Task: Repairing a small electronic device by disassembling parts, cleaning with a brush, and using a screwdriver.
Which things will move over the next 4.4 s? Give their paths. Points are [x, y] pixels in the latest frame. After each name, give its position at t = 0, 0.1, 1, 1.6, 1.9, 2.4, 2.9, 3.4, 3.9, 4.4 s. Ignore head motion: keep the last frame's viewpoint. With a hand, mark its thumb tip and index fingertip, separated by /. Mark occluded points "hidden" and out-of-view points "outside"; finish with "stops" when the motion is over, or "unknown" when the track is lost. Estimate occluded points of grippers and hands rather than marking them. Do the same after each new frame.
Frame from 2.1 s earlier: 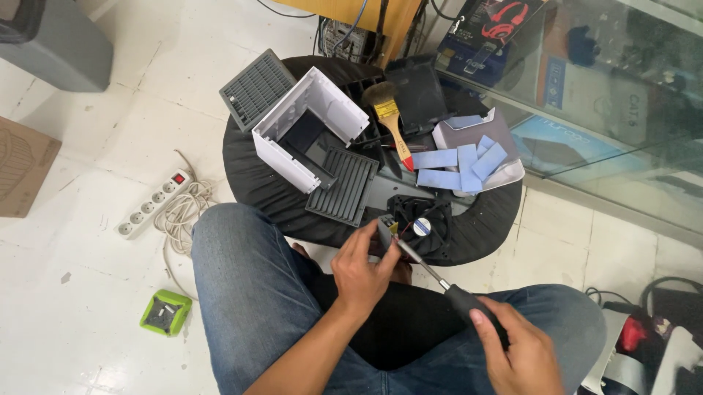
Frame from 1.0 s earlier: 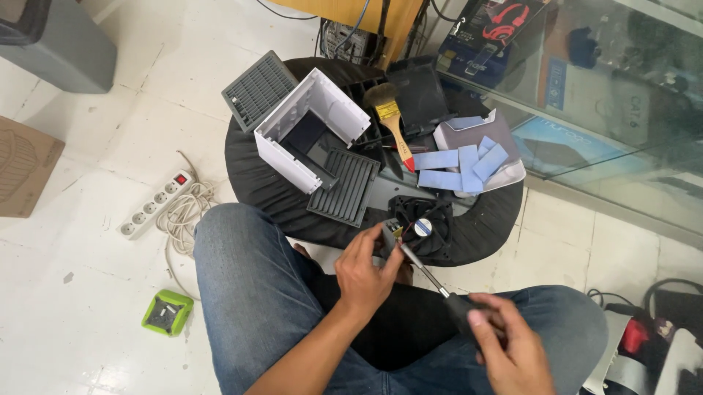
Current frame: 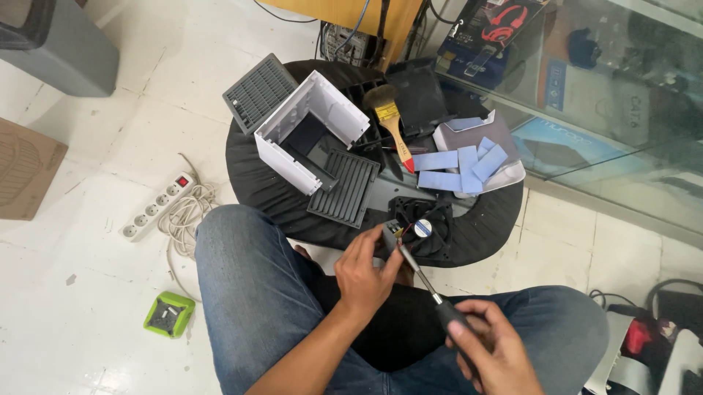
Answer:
black-handled screwdriver: [445, 309] [444, 308] [442, 312] [443, 310] [448, 309] [444, 311] [440, 315] [442, 315] [442, 311] [504, 305]
left hand: [398, 242]/[383, 230] [396, 239]/[382, 228] [397, 242]/[383, 229] [397, 243]/[381, 228] [395, 241]/[382, 229] [399, 243]/[385, 232] [397, 244]/[385, 231] [399, 245]/[389, 230] [398, 243]/[383, 227] [388, 224]/[387, 213]
right hand: [453, 322]/[454, 312] [443, 333]/[461, 313] [467, 319]/[445, 316] [467, 321]/[448, 325] [450, 332]/[461, 309] [449, 340]/[459, 315] [462, 327]/[448, 313] [445, 336]/[450, 311] [451, 325]/[447, 306] [535, 322]/[568, 308]

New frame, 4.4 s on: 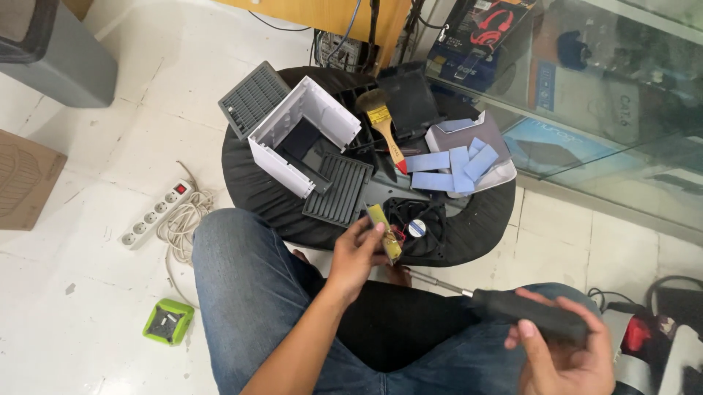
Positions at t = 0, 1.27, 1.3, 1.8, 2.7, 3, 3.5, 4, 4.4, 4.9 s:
black-handled screwdriver: [494, 302] [453, 279] [453, 279] [455, 280] [453, 277] [451, 276] [449, 275] [444, 276] [434, 266] [423, 229]
small circuit board on gray bracket: [383, 232] [372, 227] [372, 227] [375, 227] [375, 227] [374, 227] [373, 228] [372, 228] [370, 230] [361, 226]
left hand: [381, 226]/[380, 216] [373, 223]/[362, 209] [373, 222]/[361, 209] [375, 225]/[367, 208] [376, 226]/[366, 211] [375, 226]/[366, 209] [376, 227]/[366, 209] [378, 227]/[367, 210] [376, 225]/[360, 212] [364, 212]/[355, 214]
right hand: [524, 317]/[556, 303] [464, 298]/[499, 270] [464, 298]/[500, 271] [465, 298]/[501, 273] [462, 295]/[501, 269] [462, 293]/[497, 267] [459, 293]/[495, 268] [455, 297]/[486, 261] [443, 281]/[461, 257] [446, 207]/[462, 200]

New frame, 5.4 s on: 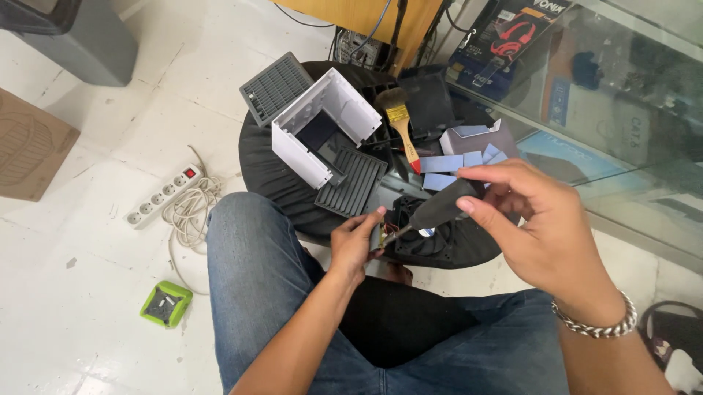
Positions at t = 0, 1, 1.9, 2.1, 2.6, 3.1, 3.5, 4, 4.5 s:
black-handled screwdriver: [433, 211] [439, 196] [446, 215] [442, 209] [446, 216] [444, 213] [446, 213] [447, 226] [449, 223]
right hand: [464, 204]/[460, 177] [467, 164]/[477, 135] [490, 193]/[506, 180] [494, 191]/[498, 161] [511, 195]/[497, 167] [505, 198]/[492, 171] [509, 193]/[503, 167] [512, 210]/[502, 185] [498, 209]/[504, 189]

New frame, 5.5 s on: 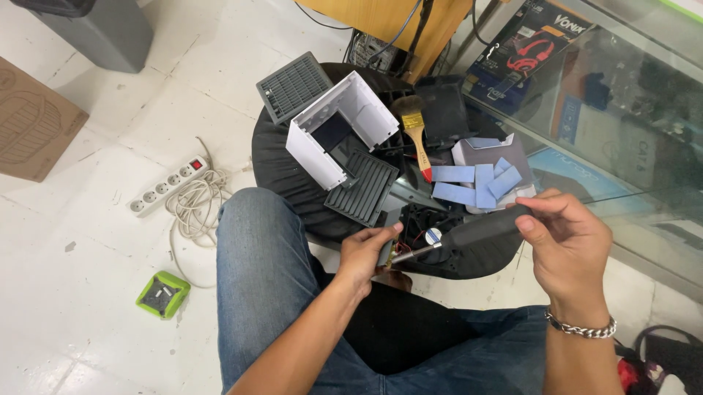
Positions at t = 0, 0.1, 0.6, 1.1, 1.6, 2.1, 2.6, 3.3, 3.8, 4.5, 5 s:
black-handled screwdriver: [467, 235] [467, 235] [468, 237] [480, 246] [457, 212] [422, 191] [409, 189] stops
small circuit board on gray bracket: [388, 241] [388, 241] [388, 242] [393, 237] [385, 233] [374, 237] [369, 237] [388, 243] stops
black cooling fan: [432, 236] [432, 236] [432, 236] [432, 236] [432, 236] [432, 236] [425, 242] [418, 242] stops
left hand: [400, 223]/[393, 233] [401, 224]/[393, 233] [401, 225]/[394, 230] [399, 220]/[398, 226] [375, 221]/[396, 225] [368, 222]/[383, 223] [363, 233]/[373, 222] [381, 238]/[388, 230] [385, 239]/[392, 230] [386, 243]/[389, 228] [392, 245]/[394, 230]
right hand: [517, 217]/[523, 203] [517, 217]/[521, 205] [522, 220]/[526, 211] [503, 235]/[524, 221] [476, 225]/[494, 223] [438, 212]/[441, 201] [426, 234]/[427, 230] [412, 259]/[419, 249] [416, 262]/[425, 247] [418, 260]/[425, 246] [411, 260]/[412, 239]

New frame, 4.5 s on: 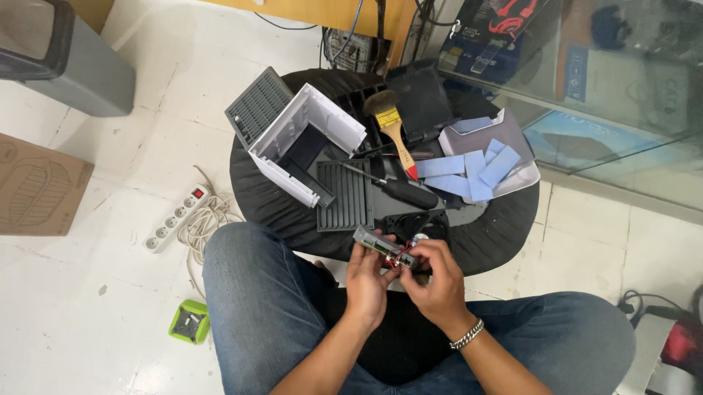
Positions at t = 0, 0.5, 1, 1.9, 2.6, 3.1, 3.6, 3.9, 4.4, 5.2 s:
small circuit board on gray bracket: [383, 247] [382, 248] [384, 241] [360, 241] [426, 220] stops
small white round piece: hidden hidden hidden [442, 232] [462, 207] [505, 210] [474, 199] [463, 199] [477, 195] [427, 222]
left hand: [376, 250]/[378, 233] [381, 251]/[382, 235] [377, 241]/[380, 225] [359, 235]/[344, 223] [382, 230]/[358, 205] [325, 221]/[302, 223] [348, 225]/[335, 221] [343, 215]/[289, 202] [293, 185]/[258, 170] [345, 209]/[344, 200]
right hand: [408, 266]/[412, 251] [400, 267]/[397, 246] [406, 265]/[410, 225] [433, 240]/[433, 224] [462, 210]/[464, 203] [504, 209]/[506, 206] [470, 203]/[473, 193] [454, 206]/[458, 187] [474, 197]/[471, 188] [423, 225]/[425, 219]

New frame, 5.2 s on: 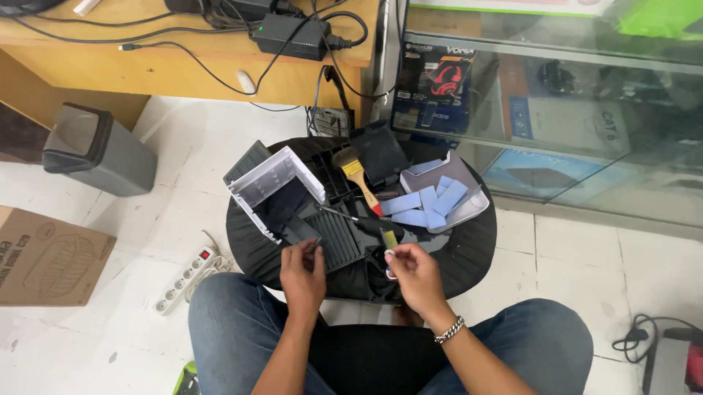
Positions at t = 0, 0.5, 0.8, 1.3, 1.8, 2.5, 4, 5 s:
white square plastic cover: [445, 190] [445, 190] [446, 191] [443, 182] [479, 173] [495, 230] [343, 304] [317, 298]
small white round piece: [390, 253] [407, 255] [368, 249] [364, 262] [368, 262] [374, 247] hidden hidden
left hand: [317, 248]/[315, 241] [402, 270]/[403, 246] [371, 256]/[371, 251] [366, 271]/[364, 263] [368, 271]/[369, 264] [379, 255]/[378, 248] [309, 290]/[313, 269] [278, 282]/[290, 284]
right hand: [386, 256]/[389, 251] [405, 263]/[405, 255] [466, 215]/[476, 223] [456, 209]/[494, 193] [480, 209]/[510, 204] [473, 230]/[420, 225] [355, 300]/[347, 294] [390, 261]/[390, 238]

